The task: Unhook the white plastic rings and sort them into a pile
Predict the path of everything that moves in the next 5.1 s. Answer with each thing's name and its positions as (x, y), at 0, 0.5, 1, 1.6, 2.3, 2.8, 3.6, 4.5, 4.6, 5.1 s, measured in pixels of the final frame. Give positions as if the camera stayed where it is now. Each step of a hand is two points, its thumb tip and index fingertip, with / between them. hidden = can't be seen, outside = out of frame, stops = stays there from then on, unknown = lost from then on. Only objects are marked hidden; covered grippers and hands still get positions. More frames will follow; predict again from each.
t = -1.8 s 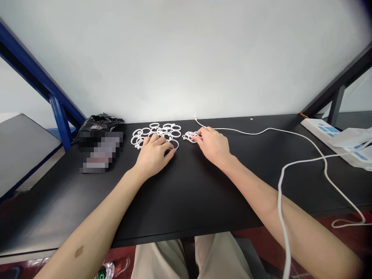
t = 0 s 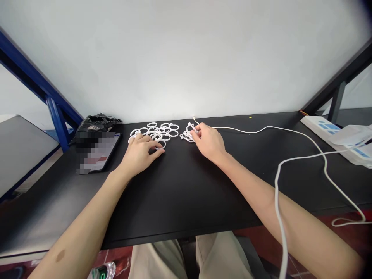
white plastic ring: (160, 144) (165, 152) (170, 160) (171, 150) (187, 135) hidden hidden hidden hidden hidden
white plastic ring: hidden hidden hidden hidden (166, 142) (171, 152) (183, 138) hidden hidden hidden
white plastic ring: hidden hidden hidden hidden hidden hidden (159, 144) (169, 150) (172, 151) (169, 151)
left hand: (164, 149)/(161, 150) (163, 151)/(158, 152) (168, 155)/(169, 155) (167, 144)/(168, 139) (166, 146)/(165, 146) (168, 150)/(168, 146) (166, 148)/(164, 144) (172, 146)/(168, 150) (170, 148)/(168, 148) (167, 145)/(167, 138)
right hand: (192, 132)/(195, 134) (177, 149)/(178, 146) (174, 157)/(174, 157) (178, 150)/(173, 146) (184, 133)/(186, 132) (174, 151)/(183, 158) (186, 134)/(190, 144) (175, 150)/(180, 156) (175, 151)/(181, 157) (173, 151)/(179, 159)

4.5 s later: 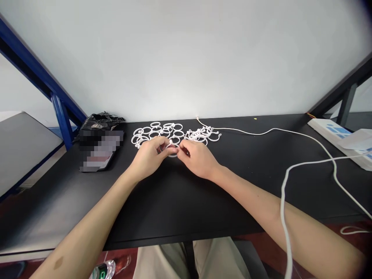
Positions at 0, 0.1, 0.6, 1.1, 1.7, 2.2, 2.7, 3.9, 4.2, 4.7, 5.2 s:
white plastic ring: (173, 150) (175, 151) (172, 151) (183, 142) hidden hidden hidden hidden hidden hidden hidden
white plastic ring: hidden hidden hidden hidden hidden (173, 161) hidden (170, 159) (173, 160) (185, 140) hidden
white plastic ring: hidden hidden hidden hidden hidden hidden hidden hidden hidden (165, 135) (166, 148)
left hand: (176, 147)/(171, 151) (173, 148)/(172, 148) (170, 145)/(171, 138) (168, 140)/(171, 137) (172, 147)/(174, 151) (170, 148)/(173, 144) (171, 141)/(171, 138) (167, 154)/(167, 156) (171, 155)/(170, 152) (170, 146)/(169, 136) (165, 143)/(168, 139)
right hand: (179, 150)/(184, 157) (179, 151)/(185, 158) (177, 151)/(183, 160) (190, 139)/(194, 149) (182, 146)/(181, 142) (175, 154)/(183, 163) (177, 147)/(182, 155) (173, 154)/(181, 159) (177, 155)/(181, 164) (191, 137)/(194, 147) (205, 130)/(211, 131)

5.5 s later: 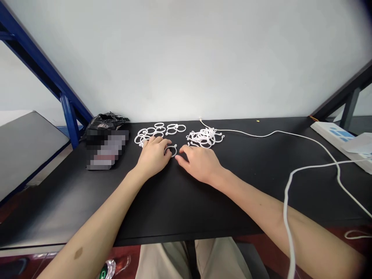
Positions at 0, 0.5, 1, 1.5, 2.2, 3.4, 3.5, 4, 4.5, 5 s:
white plastic ring: (171, 151) (176, 152) (177, 147) (208, 136) hidden hidden hidden hidden hidden hidden
white plastic ring: hidden hidden hidden hidden (173, 142) (173, 151) (177, 151) (213, 133) hidden hidden
white plastic ring: (172, 126) (172, 126) (172, 126) (172, 126) (172, 126) (172, 126) (172, 126) (172, 126) (174, 136) (187, 147)
white plastic ring: (181, 128) (181, 128) (181, 128) (181, 128) (181, 128) (181, 128) (181, 128) (181, 128) (182, 136) (181, 137)
left hand: (168, 149)/(171, 145) (177, 147)/(178, 148) (174, 143)/(170, 132) (170, 147)/(170, 146) (174, 144)/(174, 146) (172, 146)/(167, 139) (174, 146)/(170, 141) (176, 141)/(174, 132) (177, 141)/(175, 143) (181, 145)/(187, 138)
right hand: (179, 155)/(183, 155) (182, 152)/(184, 158) (186, 148)/(189, 157) (211, 134)/(214, 143) (188, 146)/(187, 148) (181, 153)/(184, 160) (187, 148)/(189, 156) (216, 131)/(219, 133) (199, 137)/(197, 138) (187, 144)/(192, 152)

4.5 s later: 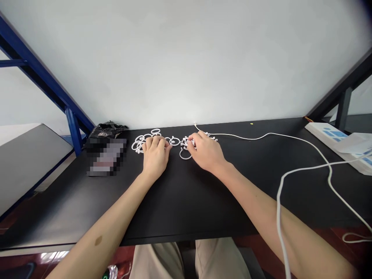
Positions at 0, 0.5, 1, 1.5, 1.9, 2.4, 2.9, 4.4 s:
white plastic ring: (167, 141) (178, 151) (175, 157) (173, 148) (204, 132) hidden hidden hidden
white plastic ring: (175, 141) (173, 142) (173, 142) (173, 142) (174, 142) (166, 152) (177, 154) hidden
left hand: (170, 146)/(169, 147) (173, 150)/(177, 143) (171, 148)/(175, 146) (169, 142)/(173, 148) (178, 152)/(176, 143) (165, 150)/(165, 151) (172, 152)/(169, 155) (148, 148)/(147, 149)
right hand: (190, 141)/(189, 142) (178, 149)/(183, 156) (174, 153)/(185, 161) (177, 150)/(184, 157) (204, 133)/(206, 142) (209, 132)/(213, 138) (179, 154)/(185, 162) (196, 143)/(196, 145)

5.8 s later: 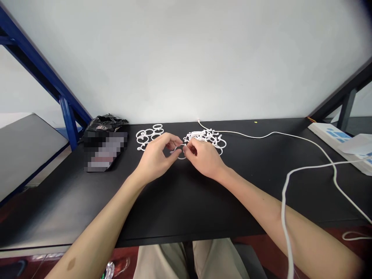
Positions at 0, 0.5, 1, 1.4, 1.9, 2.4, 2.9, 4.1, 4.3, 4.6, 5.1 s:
white plastic ring: (180, 152) (182, 152) (179, 151) (204, 132) hidden hidden hidden hidden hidden hidden hidden
white plastic ring: hidden hidden hidden (147, 144) (153, 146) (156, 146) (149, 148) (183, 147) hidden hidden hidden
white plastic ring: hidden hidden hidden hidden hidden hidden hidden hidden (149, 148) (160, 150) (178, 159)
left hand: (180, 150)/(180, 145) (178, 151)/(181, 148) (177, 145)/(171, 131) (149, 137)/(150, 138) (157, 148)/(154, 151) (160, 149)/(158, 153) (149, 146)/(150, 148) (164, 140)/(161, 138) (149, 143)/(146, 145) (158, 146)/(158, 149) (177, 153)/(178, 149)
right hand: (185, 147)/(190, 154) (185, 151)/(184, 146) (185, 148)/(190, 158) (204, 134)/(208, 147) (192, 141)/(196, 147) (181, 154)/(183, 157) (181, 154)/(183, 158) (192, 143)/(197, 152) (207, 133)/(209, 142) (204, 133)/(206, 131) (184, 153)/(189, 160)

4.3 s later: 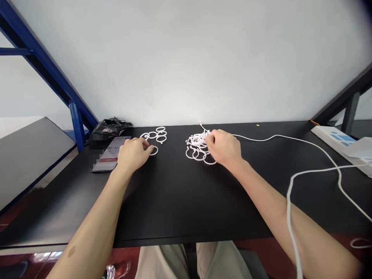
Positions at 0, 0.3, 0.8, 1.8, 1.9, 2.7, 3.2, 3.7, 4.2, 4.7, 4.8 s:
white plastic ring: (152, 150) (163, 152) (181, 161) (182, 151) (180, 148) hidden hidden hidden hidden hidden hidden
white plastic ring: (161, 139) (161, 139) (161, 139) hidden hidden (165, 145) (180, 150) (181, 152) (211, 137) hidden hidden
white plastic ring: hidden hidden hidden hidden hidden (164, 138) (163, 140) (163, 143) (162, 145) (169, 146) (173, 147)
left hand: (153, 146)/(149, 147) (161, 149)/(162, 152) (180, 155)/(181, 152) (182, 146)/(179, 146) (179, 145)/(178, 144) (166, 150)/(163, 150) (179, 148)/(176, 153) (176, 149)/(175, 146) (164, 148)/(163, 150) (171, 146)/(171, 148) (174, 146)/(175, 148)
right hand: (210, 136)/(211, 145) (207, 136)/(208, 134) (186, 156)/(191, 163) (188, 150)/(191, 157) (190, 148)/(192, 155) (208, 137)/(211, 139) (185, 153)/(185, 149) (186, 154)/(192, 164) (211, 134)/(214, 143) (208, 136)/(209, 137) (201, 140)/(200, 138)

